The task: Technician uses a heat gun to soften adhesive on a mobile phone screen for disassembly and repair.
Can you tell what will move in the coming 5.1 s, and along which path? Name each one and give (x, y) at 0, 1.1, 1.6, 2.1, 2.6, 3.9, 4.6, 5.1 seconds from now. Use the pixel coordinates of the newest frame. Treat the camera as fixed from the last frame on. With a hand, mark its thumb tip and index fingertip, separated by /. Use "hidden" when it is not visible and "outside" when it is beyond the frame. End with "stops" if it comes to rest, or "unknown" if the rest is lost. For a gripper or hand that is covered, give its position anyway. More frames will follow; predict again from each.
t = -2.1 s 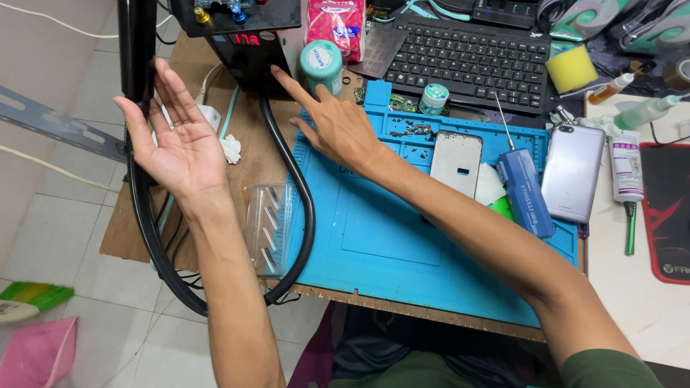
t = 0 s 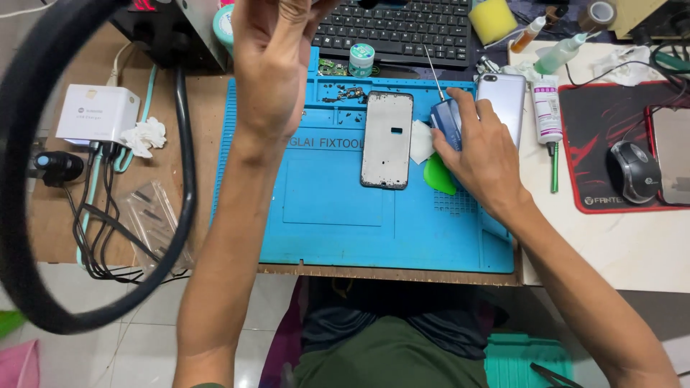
black hot air gun with hose: hidden (359, 29) (370, 49) (357, 41) (356, 39) (366, 49) (367, 45) (365, 41)
right hand: (435, 130)/(451, 92) (450, 96)/(457, 77) (452, 96)/(461, 77) stops

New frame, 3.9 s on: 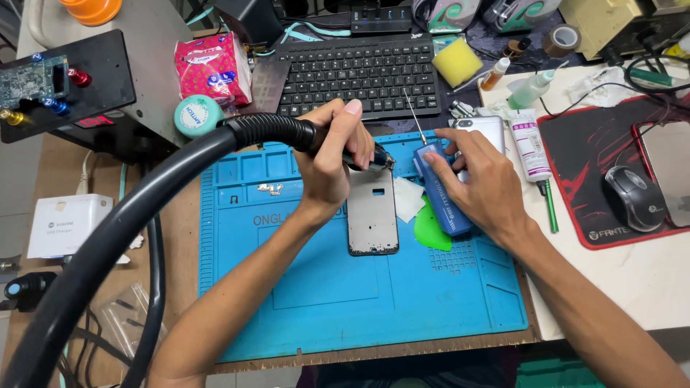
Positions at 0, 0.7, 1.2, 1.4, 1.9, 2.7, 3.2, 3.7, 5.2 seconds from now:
black hot air gun with hose: (327, 142) (327, 136) (325, 133) (319, 133) (311, 125) (322, 130) (327, 135) (323, 132) (318, 128)
left hand: (359, 101)/(355, 155) (357, 101)/(353, 150) (357, 98)/(353, 148) (351, 94)/(350, 144) (340, 88)/(335, 135) (349, 91)/(346, 141) (359, 97)/(354, 148) (354, 94)/(351, 143) (344, 90)/(338, 136)

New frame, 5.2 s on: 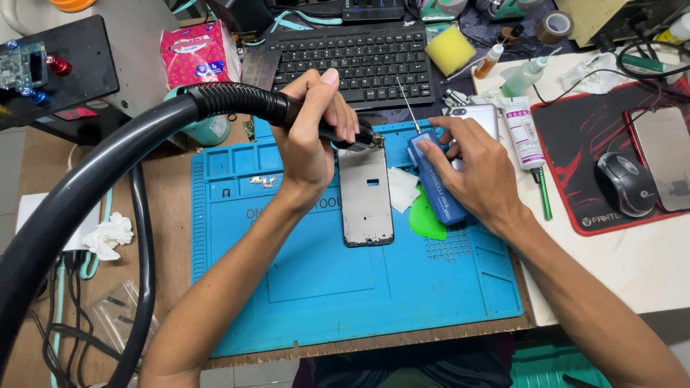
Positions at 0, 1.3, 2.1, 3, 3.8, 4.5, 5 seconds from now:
black hot air gun with hose: (310, 116) (324, 125) (309, 118) (320, 122) (311, 116) stops
left hand: (335, 76)/(330, 125) (362, 88)/(356, 140) (342, 77)/(340, 127) (356, 84)/(351, 135) (344, 80)/(335, 126) (328, 74)/(325, 121) (330, 74)/(327, 121)

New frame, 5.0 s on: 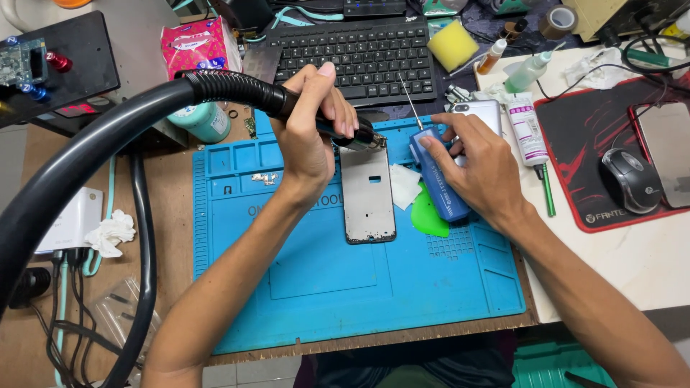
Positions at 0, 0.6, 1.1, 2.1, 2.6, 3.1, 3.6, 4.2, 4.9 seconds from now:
left hand: (332, 69)/(329, 117) (333, 70)/(328, 120) (335, 71)/(329, 120) (341, 74)/(330, 122) (349, 78)/(334, 126) (350, 77)/(335, 125) (340, 74)/(329, 121) (333, 71)/(326, 120) (332, 72)/(326, 122)

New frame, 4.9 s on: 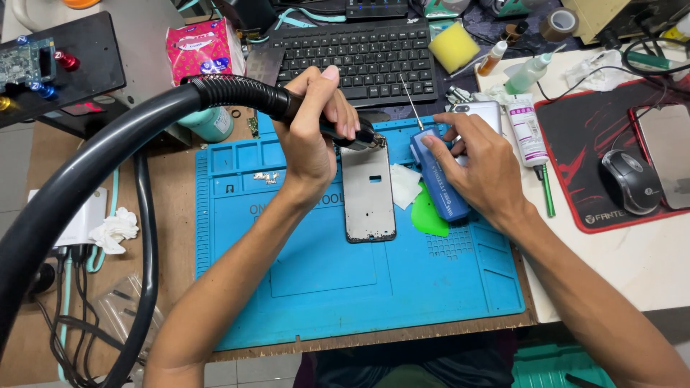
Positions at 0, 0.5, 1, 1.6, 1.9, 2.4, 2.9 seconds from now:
black hot air gun with hose: (309, 113) (319, 118) (327, 124) (334, 130) (327, 125) (319, 120) (313, 118)
left hand: (335, 73)/(329, 122) (350, 82)/(340, 127) (359, 90)/(345, 134) (367, 95)/(360, 144) (361, 90)/(345, 136) (350, 84)/(339, 130) (340, 78)/(334, 124)

